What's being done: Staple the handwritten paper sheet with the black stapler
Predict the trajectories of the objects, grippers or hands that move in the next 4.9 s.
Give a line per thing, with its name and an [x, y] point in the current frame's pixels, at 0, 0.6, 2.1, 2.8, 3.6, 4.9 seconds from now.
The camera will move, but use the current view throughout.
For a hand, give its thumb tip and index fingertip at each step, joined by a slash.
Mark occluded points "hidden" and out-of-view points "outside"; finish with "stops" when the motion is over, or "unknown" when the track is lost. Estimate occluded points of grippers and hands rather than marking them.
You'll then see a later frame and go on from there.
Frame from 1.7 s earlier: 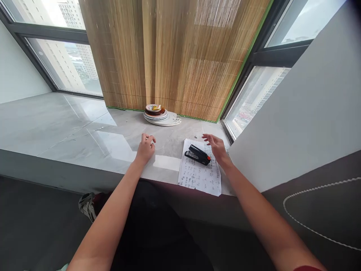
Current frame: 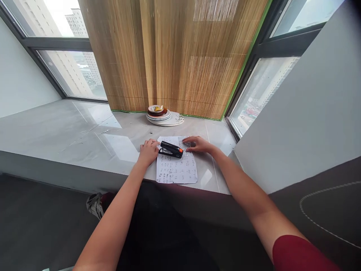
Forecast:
black stapler: [171, 150] [171, 150] [171, 150] [171, 150] [196, 142] [206, 151]
left hand: [156, 148]/[160, 145] [155, 148]/[159, 146] [173, 130]/[173, 133] [180, 137]/[180, 136] [182, 136]/[185, 131] [190, 155]/[194, 155]
right hand: [187, 149]/[183, 143] [189, 151]/[183, 140] [194, 146]/[190, 150] [178, 154]/[174, 142] [197, 145]/[189, 138] [201, 152]/[199, 151]

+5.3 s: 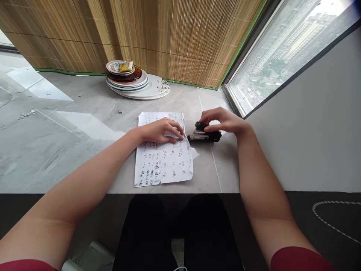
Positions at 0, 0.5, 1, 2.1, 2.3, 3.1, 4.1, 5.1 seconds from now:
black stapler: [205, 132] [168, 126] [167, 124] [174, 122] stops
left hand: [178, 143]/[184, 143] [158, 106]/[161, 107] [158, 105]/[160, 106] [159, 108]/[161, 108] stops
right hand: [205, 131]/[201, 127] [170, 123]/[163, 116] [174, 130]/[170, 120] [181, 125]/[179, 120] [183, 125]/[179, 119] [184, 125]/[181, 119] [183, 124]/[180, 119] [190, 119]/[185, 118]

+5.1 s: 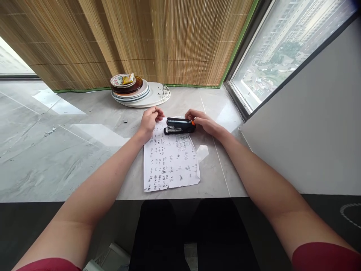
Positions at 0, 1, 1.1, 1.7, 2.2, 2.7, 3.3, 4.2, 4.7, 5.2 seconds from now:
black stapler: [180, 126] [177, 126] [179, 125] [179, 114] [182, 112] [182, 113] [185, 116] [176, 136] stops
strip of staples: hidden hidden hidden hidden hidden hidden [155, 107] [164, 113] stops
left hand: [160, 114]/[162, 114] [156, 112]/[157, 110] [156, 110]/[156, 110] [160, 105]/[166, 108] [163, 111]/[167, 110] [164, 110]/[167, 111] [155, 102]/[156, 106] [163, 111]/[163, 112] [164, 111]/[163, 113] [162, 112]/[163, 115]
right hand: [193, 122]/[188, 122] [178, 131]/[175, 124] [178, 128]/[175, 121] [177, 127]/[172, 121] [177, 127]/[174, 120] [178, 126]/[174, 119] [182, 121]/[181, 113] unknown

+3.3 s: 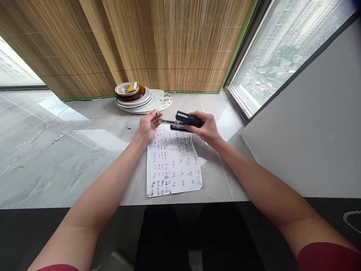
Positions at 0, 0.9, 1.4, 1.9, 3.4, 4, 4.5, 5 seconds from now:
black stapler: [186, 121] [178, 141] [178, 141] [178, 141] [178, 141] [178, 141] [178, 146] [188, 161]
strip of staples: [157, 113] [167, 119] [166, 121] [166, 119] hidden hidden hidden hidden
left hand: [157, 109]/[158, 112] [166, 117]/[165, 118] [166, 117]/[165, 119] [164, 119]/[165, 121] [127, 126]/[124, 125] [132, 137]/[137, 138] [145, 156]/[148, 151] [156, 156]/[158, 152]

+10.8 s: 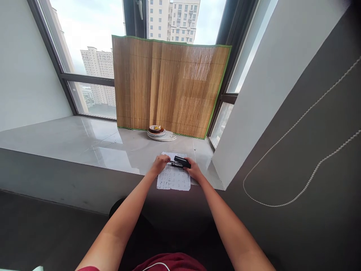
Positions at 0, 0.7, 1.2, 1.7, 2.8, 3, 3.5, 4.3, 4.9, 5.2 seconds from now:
black stapler: [181, 163] [181, 163] [182, 163] [182, 163] [182, 163] [183, 162] [182, 164] [183, 164] [196, 167] [194, 166]
handwritten paper sheet: [174, 173] [174, 173] [174, 173] [174, 173] [174, 173] [174, 173] [174, 173] [174, 173] [173, 166] [172, 164]
left hand: [168, 161]/[171, 162] [169, 163]/[171, 164] [170, 165]/[172, 164] [169, 163]/[172, 163] [169, 162]/[171, 162] [170, 163]/[171, 163] [170, 165]/[172, 164] [172, 166]/[171, 165] [183, 174]/[183, 165] [184, 171]/[185, 164]
right hand: [185, 169]/[183, 160] [185, 169]/[182, 160] [185, 168]/[183, 160] [185, 169]/[183, 160] [185, 168]/[183, 159] [188, 166]/[185, 158] [187, 167]/[183, 160] [185, 166]/[183, 160] [199, 168]/[196, 162] [197, 167]/[193, 162]

